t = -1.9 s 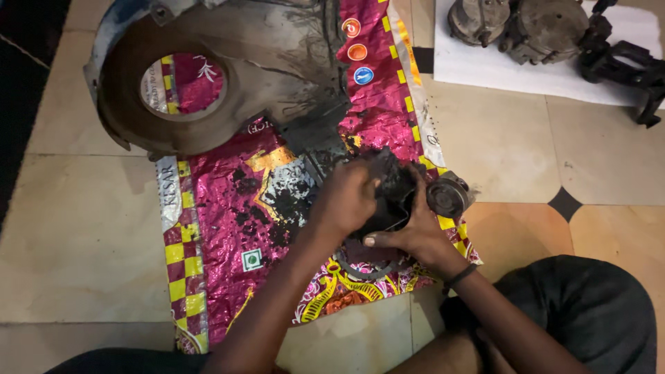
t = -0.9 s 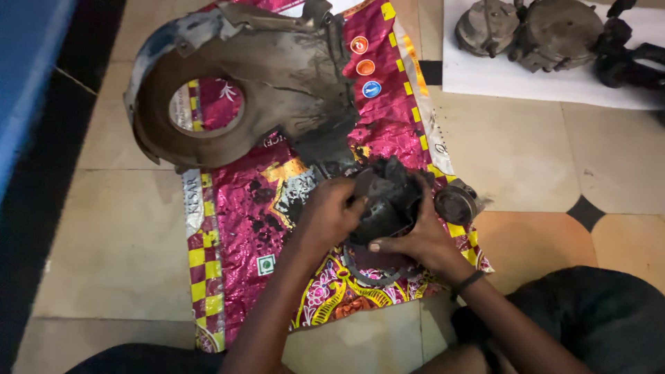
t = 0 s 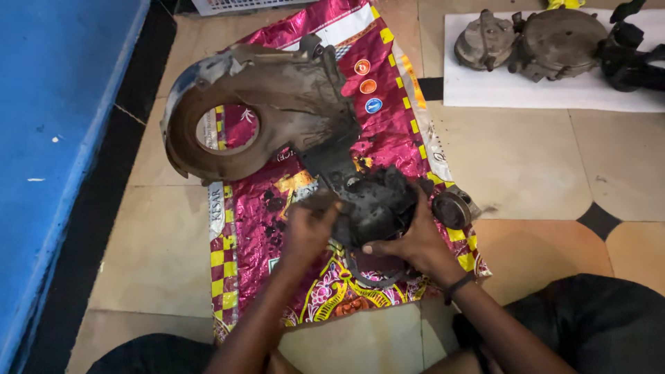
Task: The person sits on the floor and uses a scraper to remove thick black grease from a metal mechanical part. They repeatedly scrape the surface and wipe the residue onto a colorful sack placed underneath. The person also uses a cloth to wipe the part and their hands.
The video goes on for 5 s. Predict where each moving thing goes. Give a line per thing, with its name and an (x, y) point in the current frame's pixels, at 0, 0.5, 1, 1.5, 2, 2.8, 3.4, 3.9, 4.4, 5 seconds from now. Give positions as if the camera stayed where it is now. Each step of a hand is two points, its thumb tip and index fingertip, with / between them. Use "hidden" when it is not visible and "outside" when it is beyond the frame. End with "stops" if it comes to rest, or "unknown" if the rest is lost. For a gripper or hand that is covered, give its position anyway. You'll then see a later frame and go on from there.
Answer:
greasy metal engine shroud: (301, 125) (302, 124) (298, 120) (275, 136) (277, 127) (277, 133) (272, 130) (275, 134) (277, 127) (271, 126)
flat metal scraper: (322, 203) (334, 202) (332, 206) (335, 200) (346, 212) (353, 198) (332, 201) (355, 219) (349, 221) (340, 206)
left hand: (343, 203)/(346, 202) (346, 215)/(348, 211) (352, 215)/(351, 202) (351, 205)/(349, 203) (355, 217)/(355, 200) (358, 218)/(357, 217) (349, 214)/(347, 208) (364, 219)/(356, 218) (359, 222)/(351, 209) (350, 206)/(344, 202)
right hand: (367, 251)/(406, 181) (367, 249)/(413, 180) (365, 253)/(415, 175) (371, 253)/(408, 164) (369, 249)/(407, 162) (369, 252)/(406, 161) (369, 249)/(407, 160) (372, 244)/(402, 161) (370, 239)/(403, 157) (366, 247)/(408, 161)

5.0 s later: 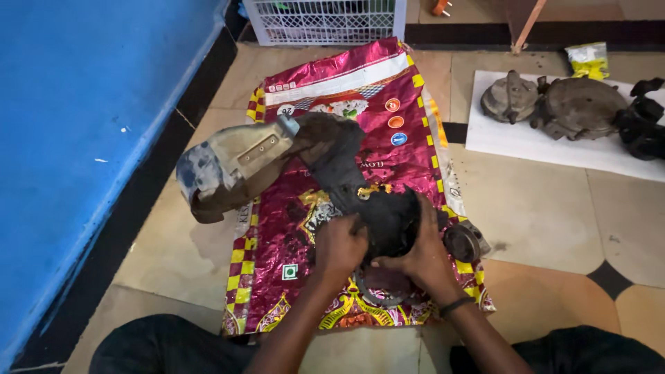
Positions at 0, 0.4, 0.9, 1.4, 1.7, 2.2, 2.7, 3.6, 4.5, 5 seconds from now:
greasy metal engine shroud: (306, 145) (306, 145) (305, 144) (308, 143) (306, 146) (314, 141) (316, 135) stops
flat metal scraper: (355, 225) (346, 225) (348, 224) (365, 237) (328, 221) (332, 216) (324, 201) (321, 201) (341, 197) (337, 190)
left hand: (364, 226)/(360, 223) (359, 228)/(358, 226) (364, 232)/(360, 235) (368, 245)/(367, 232) (343, 229)/(352, 216) (346, 215)/(343, 212) (332, 193)/(333, 197) (334, 199)/(343, 204) (350, 196)/(353, 199) (346, 187)/(350, 181)

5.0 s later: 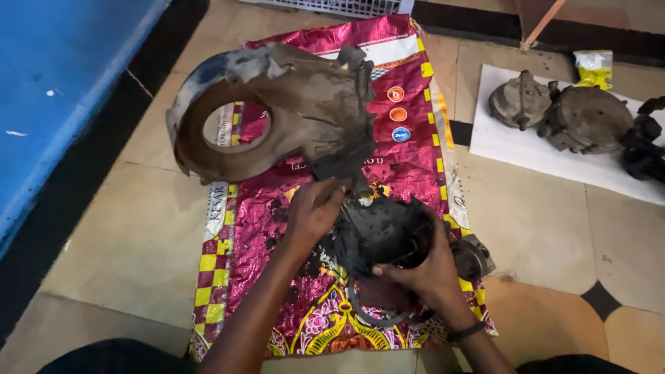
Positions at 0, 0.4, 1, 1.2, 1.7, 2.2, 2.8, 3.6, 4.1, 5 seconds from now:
greasy metal engine shroud: (314, 130) (311, 131) (313, 128) (312, 128) (315, 127) (315, 127) (311, 125) (314, 135) (184, 132) (184, 132)
flat metal scraper: (330, 192) (328, 196) (337, 196) (338, 198) (348, 197) (348, 194) (360, 205) (310, 197) (247, 237) (252, 234)
dark grey cloth rag: (348, 256) (348, 256) (348, 256) (348, 256) (348, 256) (348, 256) (348, 256) (348, 256) (374, 280) (314, 243)
left hand: (342, 189)/(347, 182) (341, 194)/(343, 186) (349, 199)/(355, 198) (351, 201)/(354, 206) (358, 196)/(357, 200) (359, 194)/(364, 189) (370, 206)/(367, 208) (325, 190)/(337, 205) (266, 214)/(288, 229) (290, 220)/(303, 222)
right hand: (376, 270)/(422, 207) (375, 271)/(421, 207) (374, 269)/(424, 206) (375, 269)/(420, 208) (381, 267)/(425, 206) (380, 268)/(424, 205) (379, 267)/(425, 206) (406, 263)/(429, 225) (452, 213)/(462, 208) (323, 222)/(318, 202)

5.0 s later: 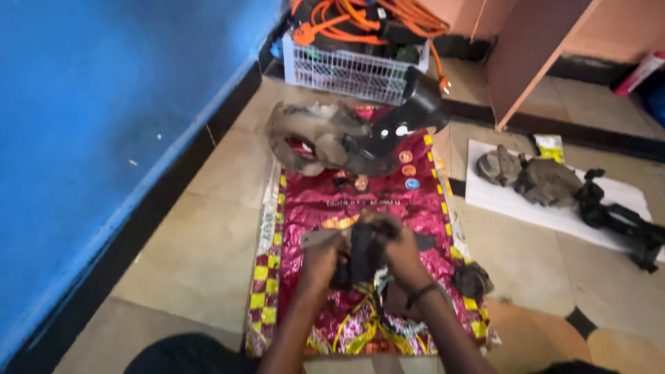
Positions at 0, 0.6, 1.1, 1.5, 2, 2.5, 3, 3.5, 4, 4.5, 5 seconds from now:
greasy metal engine shroud: (348, 140) (348, 140) (348, 140) (348, 140) (348, 138) (353, 130) (344, 98) (335, 210) (325, 215) (323, 212) (314, 207)
flat metal scraper: (326, 237) (353, 241) (350, 238) (299, 232) (306, 238) (306, 238) (306, 238) hidden hidden hidden hidden
dark grey cloth rag: (366, 249) (379, 242) (385, 241) (389, 233) (367, 226) (361, 223) (367, 243) (395, 303) (396, 302) (401, 302) (389, 298)
left hand: (342, 237)/(349, 242) (357, 242)/(365, 248) (357, 234)/(365, 240) (320, 231)/(323, 229) (374, 221)/(372, 217) (379, 254)/(359, 225) (373, 266)/(383, 233) (395, 274)/(390, 263) (377, 270)/(375, 265) (375, 258)/(374, 249) (354, 247)/(354, 243)
right hand: (372, 235)/(369, 220) (390, 216)/(397, 214) (397, 220)/(403, 215) (423, 188)/(422, 192) (384, 123)/(421, 142) (388, 98)/(439, 94) (405, 27)/outside (392, 188)/(437, 170) (395, 153)/(458, 129) (375, 108)/(398, 149) (437, 132)/(425, 112)

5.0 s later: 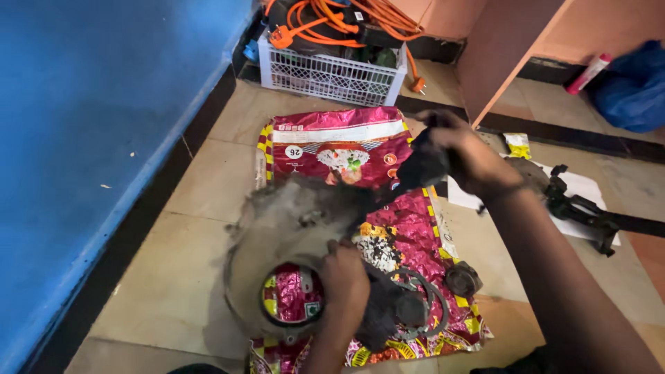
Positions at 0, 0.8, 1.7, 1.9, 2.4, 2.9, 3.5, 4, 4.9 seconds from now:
greasy metal engine shroud: (317, 229) (318, 228) (348, 237) (347, 231) (354, 242) (352, 245) (342, 230) (335, 239) (352, 239)
dark grey cloth rag: (387, 306) (349, 271) (418, 261) (400, 250) (416, 271) (423, 252) (427, 259) (471, 211) (392, 234)
left hand: (348, 257)/(347, 252) (321, 276)/(324, 260) (417, 225)/(410, 220) (447, 223)/(449, 213) (411, 254)/(414, 240) (426, 265)/(433, 253) (406, 240)/(400, 219) (456, 161)/(456, 145) (443, 252)/(428, 213)
right hand: (430, 142)/(417, 121) (451, 245)/(439, 220) (473, 238)/(459, 202) (472, 235)/(460, 202) (473, 232)/(460, 206) (473, 228)/(458, 211) stops

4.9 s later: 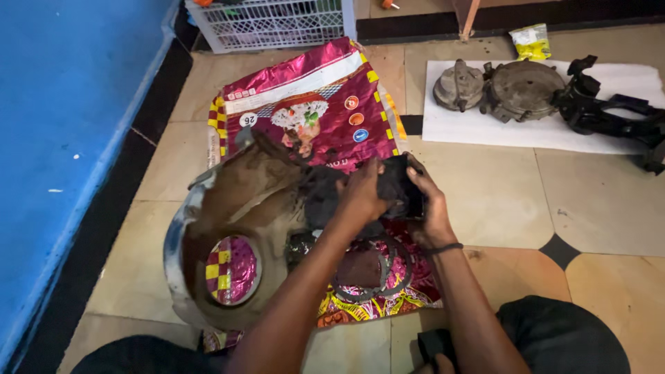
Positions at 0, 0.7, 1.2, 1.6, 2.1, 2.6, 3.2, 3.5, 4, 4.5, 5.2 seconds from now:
greasy metal engine shroud: (275, 213) (275, 215) (274, 216) (269, 213) (275, 214) (273, 215) (271, 217) (269, 220) (267, 229) (245, 227) (242, 214)
dark grey cloth rag: (338, 194) (316, 182) (339, 193) (328, 174) (378, 181) (378, 173) (371, 175) (377, 166) (339, 177) (322, 186) (304, 244)
left hand: (399, 205)/(379, 163) (351, 162)/(351, 151) (383, 185)/(388, 168) (347, 204)/(347, 198) (383, 176)/(381, 161) (383, 166)/(375, 157) (383, 167)/(378, 136) (373, 160)/(375, 144) (334, 166)/(313, 145) (294, 150)/(283, 134) (280, 222)/(256, 206)
right hand: (412, 172)/(403, 156) (410, 177)/(402, 157) (409, 178)/(401, 158) (406, 179)/(400, 160) (409, 177)/(401, 158) (406, 178)/(398, 165) (404, 173)/(391, 164) (401, 178)/(393, 159) (396, 185)/(388, 163) (398, 178)/(391, 163) (395, 179)/(387, 164)

